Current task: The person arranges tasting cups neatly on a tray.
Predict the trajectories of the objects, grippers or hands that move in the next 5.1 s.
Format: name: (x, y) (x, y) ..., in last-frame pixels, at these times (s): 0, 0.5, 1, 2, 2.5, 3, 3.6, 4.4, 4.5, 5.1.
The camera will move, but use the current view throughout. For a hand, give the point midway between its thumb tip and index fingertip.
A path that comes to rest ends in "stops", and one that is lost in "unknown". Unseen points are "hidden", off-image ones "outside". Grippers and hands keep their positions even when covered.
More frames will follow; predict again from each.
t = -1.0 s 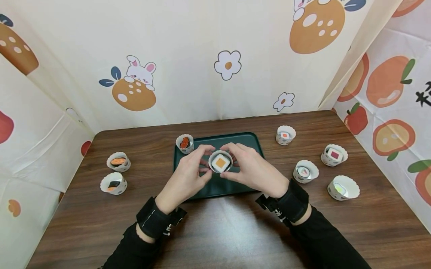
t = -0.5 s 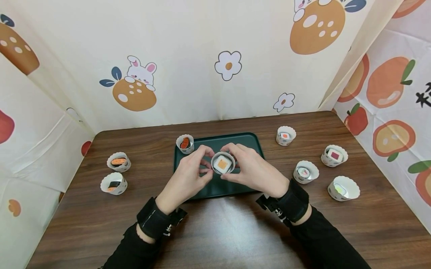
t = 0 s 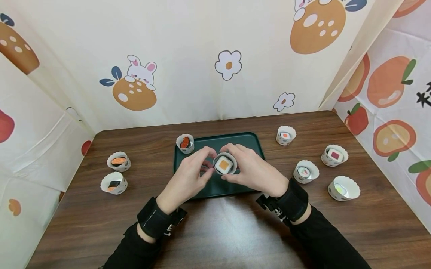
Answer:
white paper cup with yellow-centered square sushi: (224, 164) (225, 165) (226, 166) (219, 160) (209, 147) (205, 143) stops
left hand: (215, 165) (215, 165) (216, 167) (178, 147) (165, 143) (163, 142) (166, 143) (168, 144) stops
right hand: (221, 166) (221, 166) (219, 168) (215, 161) (205, 147) (200, 143) (200, 141) stops

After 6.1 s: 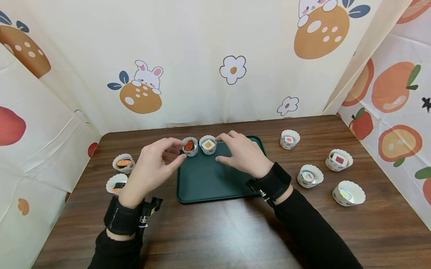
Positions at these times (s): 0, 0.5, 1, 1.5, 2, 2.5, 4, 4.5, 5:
white paper cup with oval orange-topped sushi: (123, 164) (123, 164) (123, 164) (123, 164) (123, 164) (123, 164) (129, 165) (130, 163) (135, 159)
left hand: (184, 152) (190, 154) (186, 152) (160, 150) (133, 147) (125, 152) (126, 161) (126, 158) (131, 154)
right hand: (216, 150) (224, 159) (226, 165) (227, 166) (229, 166) (230, 166) stops

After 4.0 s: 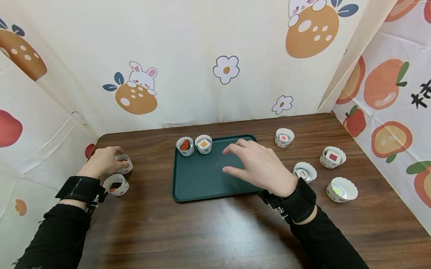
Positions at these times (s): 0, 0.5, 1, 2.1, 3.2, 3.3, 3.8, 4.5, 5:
white paper cup with oval orange-topped sushi: (122, 164) (123, 162) (126, 158) (151, 153) (183, 156) (187, 157) (202, 162) (214, 166) (215, 165)
left hand: (122, 161) (122, 158) (127, 155) (152, 150) (185, 154) (189, 155) (205, 161) (217, 165) (218, 166)

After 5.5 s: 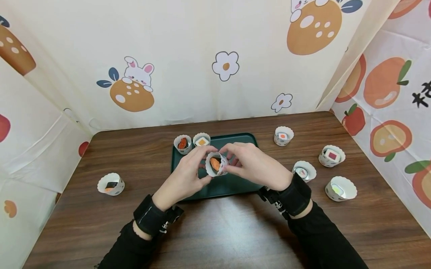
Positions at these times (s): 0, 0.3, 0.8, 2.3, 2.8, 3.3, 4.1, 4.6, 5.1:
white paper cup with oval orange-topped sushi: (216, 164) (216, 162) (217, 160) (225, 161) (227, 162) (228, 164) (226, 167) (227, 157) (226, 150)
left hand: (215, 165) (215, 163) (215, 161) (217, 163) (217, 164) (218, 166) (207, 159) (192, 151) (197, 158)
right hand: (221, 163) (221, 162) (221, 162) (221, 164) (221, 165) (220, 167) (222, 169) (223, 158) (223, 150)

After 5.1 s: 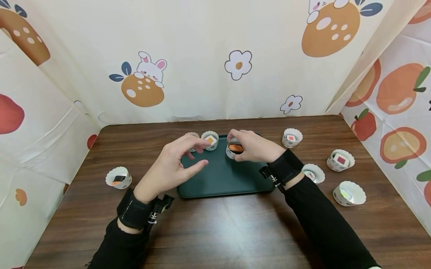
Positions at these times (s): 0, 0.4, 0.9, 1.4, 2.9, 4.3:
left hand: (208, 156) (210, 160) (211, 163) stops
right hand: (232, 150) (229, 147) (227, 144) (226, 141) (233, 142) (240, 154)

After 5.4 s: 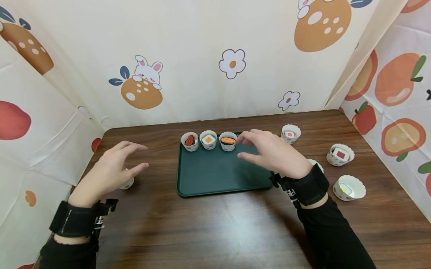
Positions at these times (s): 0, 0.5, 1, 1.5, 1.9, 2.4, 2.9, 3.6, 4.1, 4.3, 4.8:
white paper cup with seaweed-banded nigiri: (125, 182) (125, 182) (125, 182) (125, 182) (124, 177) (125, 177) (131, 174) (143, 166) (149, 163) (152, 162) (161, 157)
left hand: (146, 158) (129, 164) (125, 172) (127, 174) (127, 177) (128, 177) (134, 174) (145, 166) (151, 163) (153, 161) (162, 157)

